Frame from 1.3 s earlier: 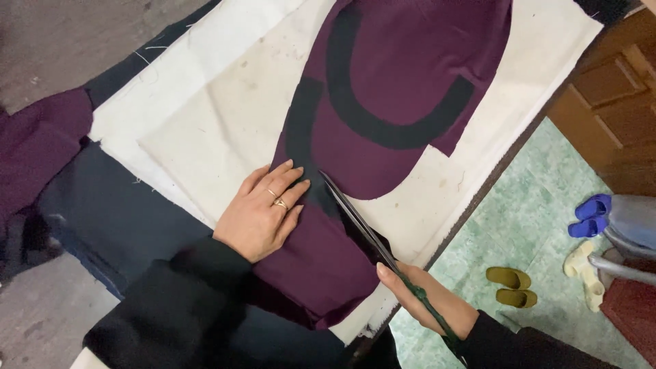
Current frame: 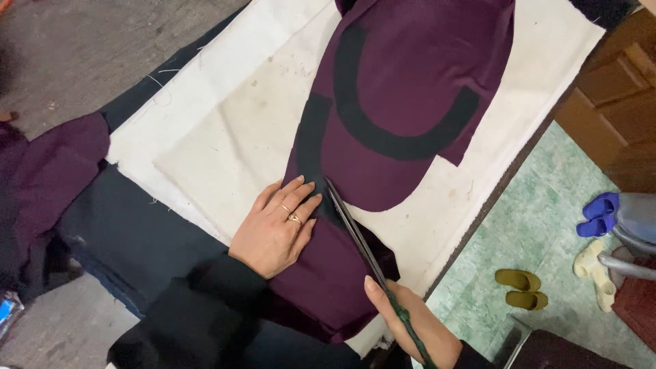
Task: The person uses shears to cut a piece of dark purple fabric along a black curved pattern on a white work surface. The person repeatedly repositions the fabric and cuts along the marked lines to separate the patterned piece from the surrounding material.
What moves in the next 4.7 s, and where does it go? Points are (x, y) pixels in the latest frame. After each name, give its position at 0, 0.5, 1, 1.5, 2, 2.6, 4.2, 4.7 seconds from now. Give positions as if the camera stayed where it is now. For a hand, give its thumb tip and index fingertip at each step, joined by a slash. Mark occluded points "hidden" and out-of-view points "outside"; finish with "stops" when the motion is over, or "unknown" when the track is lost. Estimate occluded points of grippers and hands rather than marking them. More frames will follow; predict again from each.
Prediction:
green-handled shears: (381, 282) (374, 279) (371, 278) (361, 270) (352, 263) (340, 257) (320, 236) (315, 224)
dark purple fabric with black curved patterns: (364, 156) (366, 155) (367, 153) (364, 152) (365, 147) (362, 143) (357, 138) (355, 137)
left hand: (315, 221)/(322, 195) (317, 219)/(324, 194) (319, 219)/(325, 193) (319, 218)/(325, 191) (315, 166)/(319, 138) (317, 164)/(320, 137) (312, 160)/(317, 136) (310, 158)/(316, 134)
right hand: (366, 274)/(370, 308) (360, 271)/(368, 311) (356, 279)/(343, 268) (347, 261)/(349, 303) (336, 257)/(324, 265) (327, 250)/(337, 290) (308, 222)/(305, 268) (298, 210)/(294, 255)

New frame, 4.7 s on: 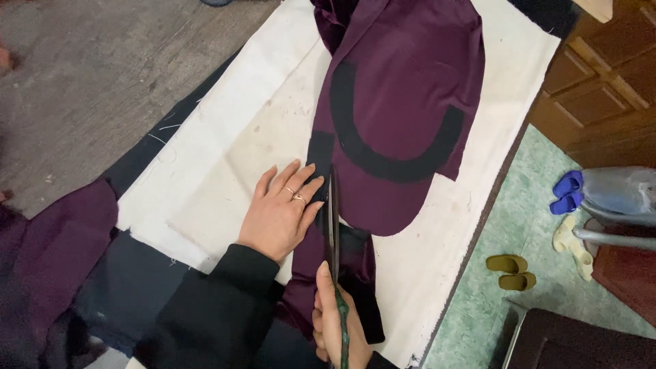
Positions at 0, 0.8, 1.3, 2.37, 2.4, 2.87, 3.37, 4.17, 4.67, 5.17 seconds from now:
green-handled shears: (335, 270) (334, 261) (332, 257) (330, 238) (330, 237) (329, 237) (329, 235) (409, 211) (419, 152) (421, 148)
dark purple fabric with black curved patterns: (361, 177) (361, 173) (360, 175) (360, 174) (360, 175) (361, 176) (361, 177) (375, 159) (383, 140) (387, 135)
left hand: (320, 203)/(322, 178) (311, 168)/(326, 146) (312, 170)/(325, 147) (311, 170)/(324, 148) (311, 170)/(325, 148) (313, 171)/(324, 149) (310, 172)/(324, 150) (321, 187)/(322, 160) stops
right hand: (317, 258)/(319, 304) (322, 247)/(319, 294) (320, 243)/(314, 290) (318, 225)/(308, 272) (317, 224)/(307, 272) (320, 225)/(308, 272) (324, 219)/(310, 268) (407, 198)/(418, 239) (416, 151)/(445, 168) (416, 155)/(439, 167)

